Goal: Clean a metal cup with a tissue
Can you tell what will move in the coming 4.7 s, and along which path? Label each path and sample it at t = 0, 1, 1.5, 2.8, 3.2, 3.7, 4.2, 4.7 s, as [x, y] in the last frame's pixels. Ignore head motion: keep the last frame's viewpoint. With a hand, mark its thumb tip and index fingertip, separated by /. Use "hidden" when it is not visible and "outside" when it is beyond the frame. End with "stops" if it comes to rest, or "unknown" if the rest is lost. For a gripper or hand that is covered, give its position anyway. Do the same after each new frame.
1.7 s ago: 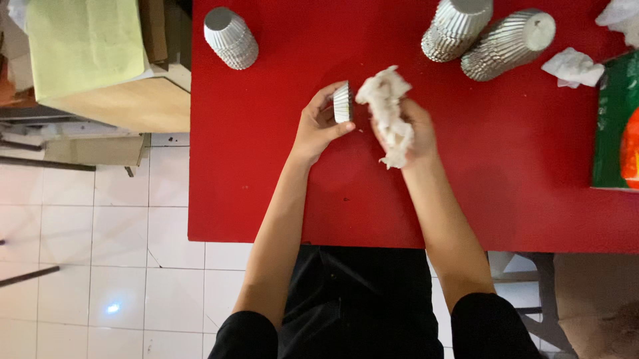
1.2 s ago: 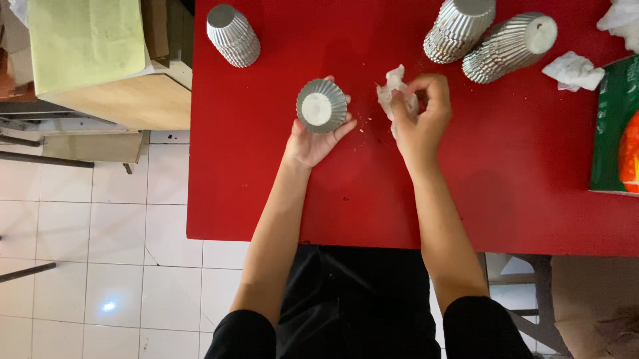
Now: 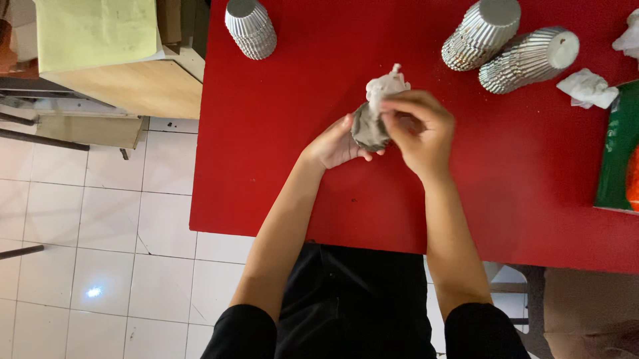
fluted metal cup: [370, 128] [375, 134] [375, 140] [374, 115] [376, 120] [385, 119] [376, 123] [377, 111]
crumpled white tissue: [385, 92] [400, 106] [372, 102] [399, 82] [402, 83] [409, 80] [391, 84] [416, 84]
left hand: [350, 121]/[384, 119] [357, 129]/[386, 121] [360, 131]/[382, 122] [382, 149]/[377, 91] [393, 152]/[378, 98] [400, 150]/[386, 100] [392, 141]/[384, 107] [394, 133]/[375, 104]
right hand: [384, 114]/[383, 106] [418, 109]/[428, 89] [374, 128]/[379, 125] [386, 107]/[401, 88] [374, 114]/[382, 111] [411, 105]/[416, 107] [380, 112]/[387, 112] [426, 91]/[432, 90]

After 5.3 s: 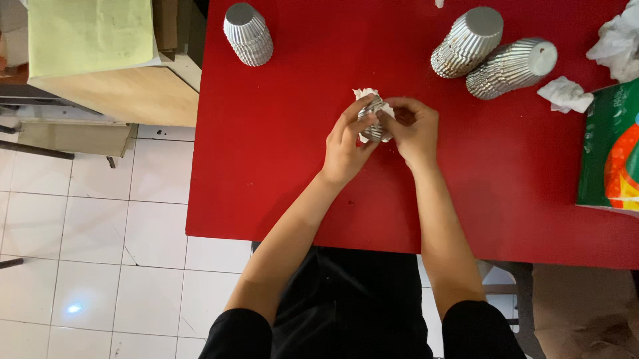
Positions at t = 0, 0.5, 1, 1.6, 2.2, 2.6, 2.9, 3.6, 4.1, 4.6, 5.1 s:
fluted metal cup: [371, 120] [377, 129] [373, 121] [378, 125] [376, 126] [371, 119] [374, 118] [380, 119] [384, 123] stops
crumpled white tissue: [374, 105] [379, 107] [393, 112] [368, 109] [365, 110] [391, 101] [380, 97] [394, 98] [398, 109] [412, 107] [401, 113]
left hand: [385, 134]/[376, 119] [391, 139]/[388, 129] [386, 135]/[369, 126] [391, 138]/[376, 131] [385, 134]/[376, 134] [386, 131]/[364, 123] [390, 131]/[363, 114] [395, 148]/[369, 108] [395, 153]/[374, 114] [391, 155]/[369, 110] [392, 159]/[382, 106]
right hand: [374, 118]/[382, 109] [392, 118]/[388, 112] [408, 102]/[405, 102] [391, 114]/[380, 120] [382, 117]/[375, 125] [410, 106]/[401, 108] [392, 115]/[384, 109] [382, 114]/[392, 110] [390, 116]/[394, 113] [417, 95]/[426, 96] [387, 117]/[401, 117]

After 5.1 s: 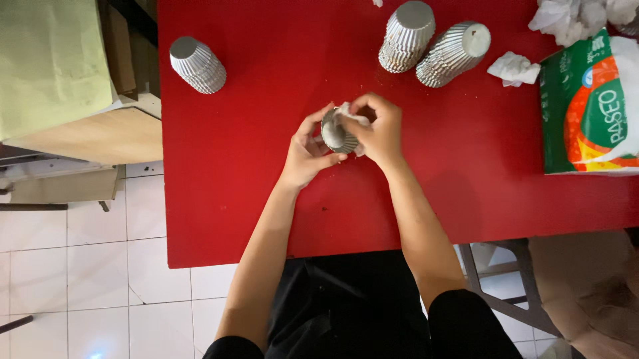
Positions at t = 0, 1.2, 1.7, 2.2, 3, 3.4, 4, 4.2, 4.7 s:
fluted metal cup: [338, 132] [310, 131] [322, 137] [332, 147] [321, 130] [327, 132] [309, 120] [314, 120] [325, 129]
crumpled white tissue: [350, 117] [352, 109] [343, 107] [337, 122] [357, 112] [340, 115] [353, 112] [352, 119] [345, 123]
left hand: [351, 162]/[332, 114] [279, 122]/[336, 126] [298, 123]/[345, 133] [315, 128]/[350, 144] [303, 141]/[327, 128] [324, 151]/[331, 118] [318, 151]/[301, 102] [337, 151]/[305, 105] [339, 148]/[318, 114]
right hand: [338, 123]/[350, 121] [360, 100]/[368, 99] [340, 116]/[351, 107] [327, 134]/[325, 127] [370, 96]/[368, 84] [323, 129]/[330, 118] [351, 105]/[359, 99] [357, 101]/[362, 93] [335, 121]/[340, 112]

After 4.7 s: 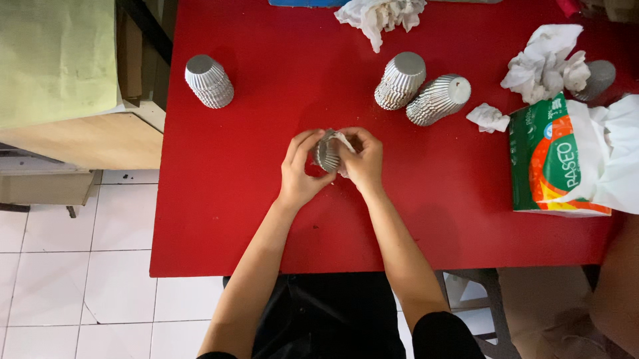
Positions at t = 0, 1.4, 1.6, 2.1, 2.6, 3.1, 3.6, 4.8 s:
fluted metal cup: [326, 151] [315, 147] [318, 147] [375, 116] [380, 117] [364, 120] [329, 140] [331, 133]
crumpled white tissue: [343, 148] [339, 146] [340, 147] [341, 136] [336, 136] [326, 135] [312, 133] [316, 133]
left hand: [336, 170]/[322, 136] [329, 158]/[305, 140] [332, 159]/[308, 138] [351, 181]/[309, 122] [329, 161]/[322, 164] [281, 137]/[307, 140] [314, 151]/[309, 131] [326, 156]/[309, 133]
right hand: [334, 145]/[339, 137] [328, 147]/[332, 134] [329, 149]/[336, 132] [365, 129]/[373, 118] [368, 128]/[372, 125] [367, 131]/[374, 126] [350, 138]/[352, 140] [344, 136]/[339, 140]

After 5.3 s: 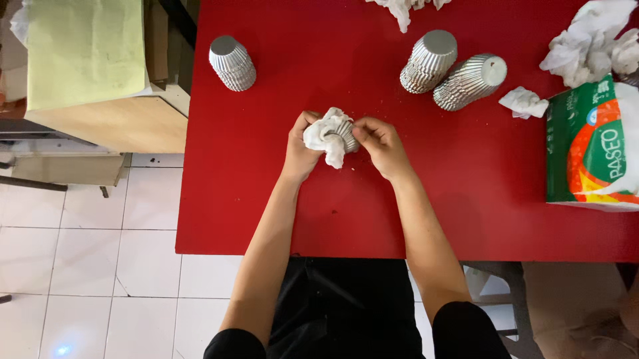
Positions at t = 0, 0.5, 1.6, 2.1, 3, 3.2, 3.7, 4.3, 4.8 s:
fluted metal cup: [343, 134] [340, 128] [344, 126] [331, 112] [349, 118] stops
crumpled white tissue: [326, 135] [331, 132] [318, 132] [308, 127] [326, 138] stops
left hand: [337, 141]/[321, 132] [336, 150]/[329, 129] [328, 142]/[332, 130] [319, 129]/[320, 115] [347, 151]/[339, 131] [342, 152]/[334, 129] [338, 149]/[331, 129] [340, 149]/[334, 134] [341, 151]/[336, 139]
right hand: [352, 132]/[347, 138] [352, 130]/[348, 136] [342, 145]/[352, 124] [380, 110]/[374, 133] [373, 116]/[364, 117] [371, 118]/[362, 121] stops

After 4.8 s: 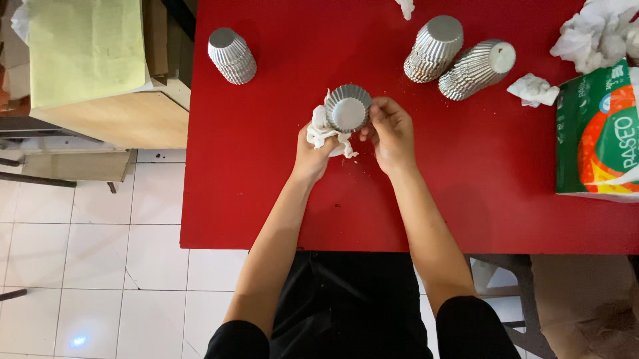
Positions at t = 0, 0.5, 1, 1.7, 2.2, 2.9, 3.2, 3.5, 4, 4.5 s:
fluted metal cup: [348, 109] [353, 103] [348, 110] [351, 110] [358, 106] [353, 109] [351, 111] [356, 110] [363, 102] [348, 96]
crumpled white tissue: [323, 130] [328, 122] [325, 130] [327, 130] [332, 126] [324, 127] [325, 129] [327, 128] [321, 110] [321, 116]
left hand: [344, 143]/[338, 131] [339, 135]/[331, 116] [334, 138]/[322, 107] [339, 146]/[324, 109] [336, 136]/[331, 104] [332, 138]/[317, 105] [337, 144]/[318, 114] [335, 143]/[319, 108] [323, 122]/[311, 97] [322, 123]/[318, 120]
right hand: [373, 110]/[368, 113] [377, 108]/[373, 111] [369, 111]/[366, 114] [374, 110]/[367, 115] [383, 103]/[371, 107] [376, 107]/[370, 112] [375, 107]/[368, 112] [381, 105]/[373, 110] [390, 100]/[379, 106] [351, 116]/[356, 112]

